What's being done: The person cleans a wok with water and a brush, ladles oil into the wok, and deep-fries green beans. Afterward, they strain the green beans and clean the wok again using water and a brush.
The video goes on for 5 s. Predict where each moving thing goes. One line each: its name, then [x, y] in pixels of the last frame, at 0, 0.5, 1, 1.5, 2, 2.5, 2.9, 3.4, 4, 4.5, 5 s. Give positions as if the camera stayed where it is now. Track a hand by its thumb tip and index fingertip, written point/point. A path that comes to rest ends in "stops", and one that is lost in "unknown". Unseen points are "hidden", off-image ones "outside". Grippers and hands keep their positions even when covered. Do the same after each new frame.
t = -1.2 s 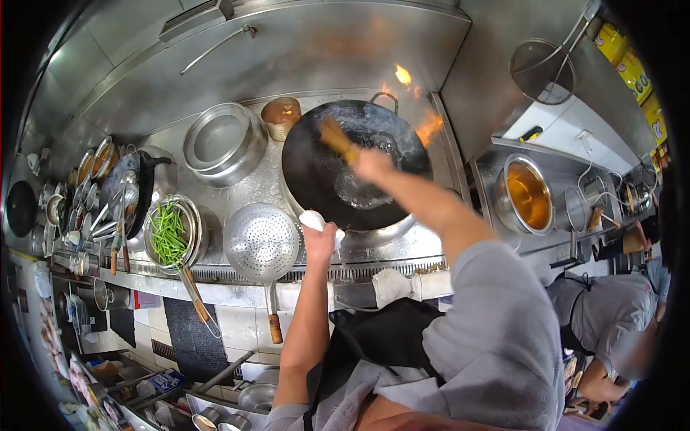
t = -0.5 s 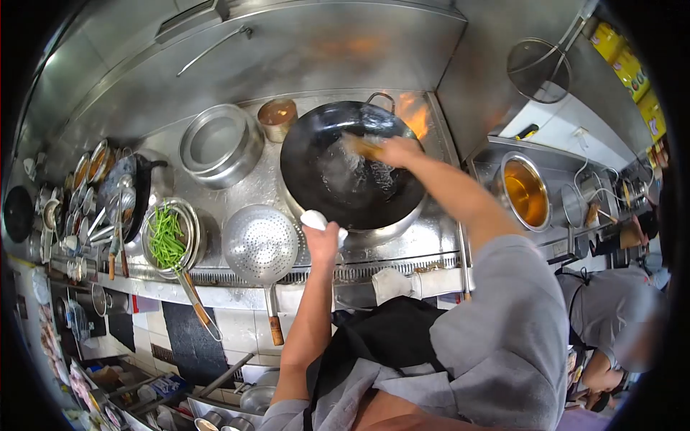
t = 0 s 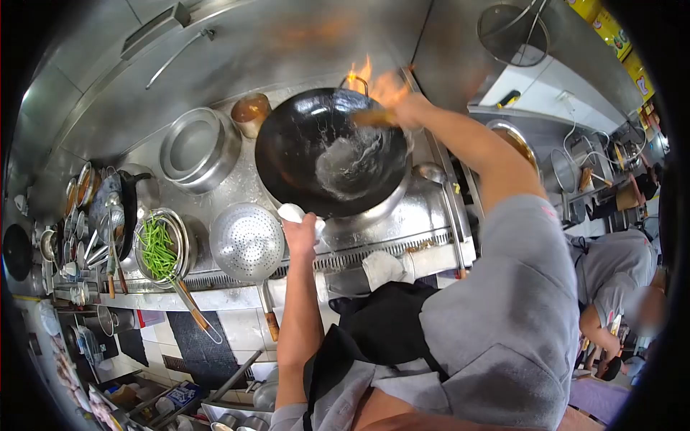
large black wok: [331, 153] [332, 154] [316, 167] [336, 143] [327, 145] [327, 155] [332, 152] stops
bamboo wok brush: [379, 117] [393, 153] [347, 176] [428, 175] [418, 171] [375, 90] [333, 174] [328, 158] [333, 154] [460, 123] [421, 233]
small white cloth: [296, 215] [289, 215] [268, 226] [266, 162] [248, 201] [320, 219] [330, 219] [332, 218] [312, 283] [310, 286] [316, 291]
left hand: [312, 214]/[301, 211] [302, 208]/[297, 208] [285, 230]/[275, 222] [282, 183]/[261, 167] [264, 216]/[253, 198] [334, 215]/[328, 217] [339, 216]/[331, 217] [338, 216]/[328, 220] [316, 293]/[301, 278] [321, 300]/[292, 280] [301, 307]/[285, 292]
right hand: [388, 121]/[391, 118] [408, 160]/[402, 156] [372, 184]/[363, 166] [439, 188]/[435, 183] [435, 181]/[427, 182] [366, 101]/[375, 94] [341, 185]/[337, 168] [330, 176]/[331, 161] [336, 169]/[340, 155] [453, 152]/[471, 135] [419, 280]/[420, 283]

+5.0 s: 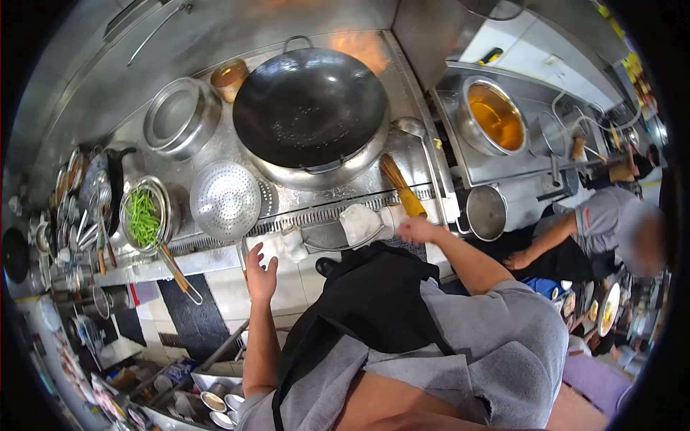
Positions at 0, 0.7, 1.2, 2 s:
white towel: [360, 224] [360, 224] [337, 257] hidden
left hand: [274, 260]/[259, 246] [320, 333]/[306, 327] [298, 402]/[283, 404] outside
right hand: [397, 233]/[399, 237] [384, 246]/[389, 239] [350, 255]/[345, 252] [315, 297]/[312, 288]

